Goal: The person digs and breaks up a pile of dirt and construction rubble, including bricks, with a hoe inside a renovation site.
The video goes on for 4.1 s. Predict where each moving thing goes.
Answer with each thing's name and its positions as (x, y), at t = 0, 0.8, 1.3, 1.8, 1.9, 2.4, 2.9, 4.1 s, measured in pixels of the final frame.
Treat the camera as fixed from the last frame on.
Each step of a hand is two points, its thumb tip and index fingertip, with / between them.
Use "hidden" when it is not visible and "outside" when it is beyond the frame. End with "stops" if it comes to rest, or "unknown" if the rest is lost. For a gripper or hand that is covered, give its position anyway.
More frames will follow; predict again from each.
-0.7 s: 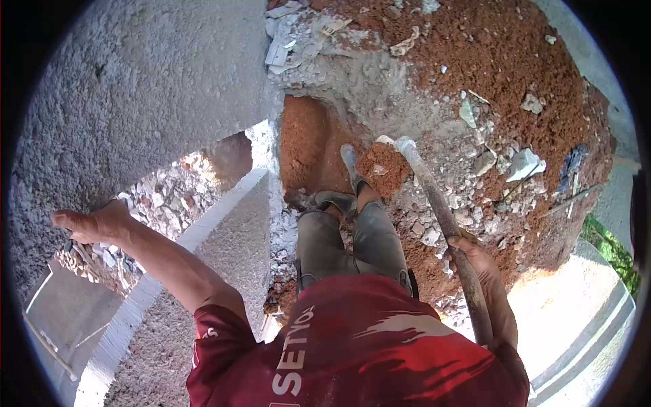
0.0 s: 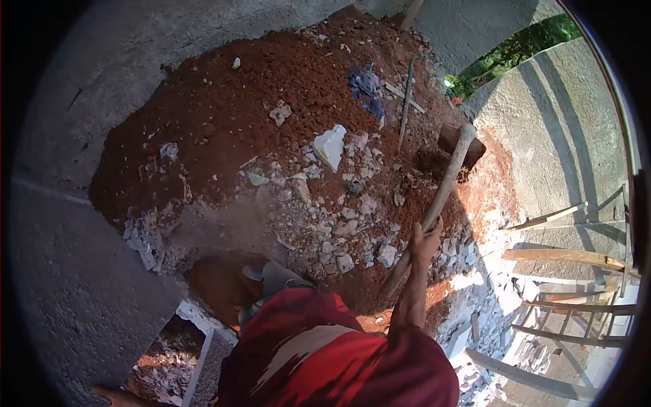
wooden-handled hoe: (447, 186) (305, 244) (216, 285) (226, 310) (228, 311) (235, 300) (217, 293) (461, 227)
left hand: (93, 372)/(92, 379) (96, 390)/(105, 399) (97, 359)/(92, 372) (138, 332)/(130, 339) (141, 333)/(133, 340) (127, 333)/(119, 340) (106, 345)/(101, 353) (95, 383)/(103, 400)
right hand: (418, 224)/(439, 218) (352, 272)/(357, 268) (234, 289)/(232, 279) (233, 310)/(231, 307) (235, 310)/(236, 308) (248, 298)/(247, 294) (231, 291)/(234, 288) (438, 246)/(439, 250)

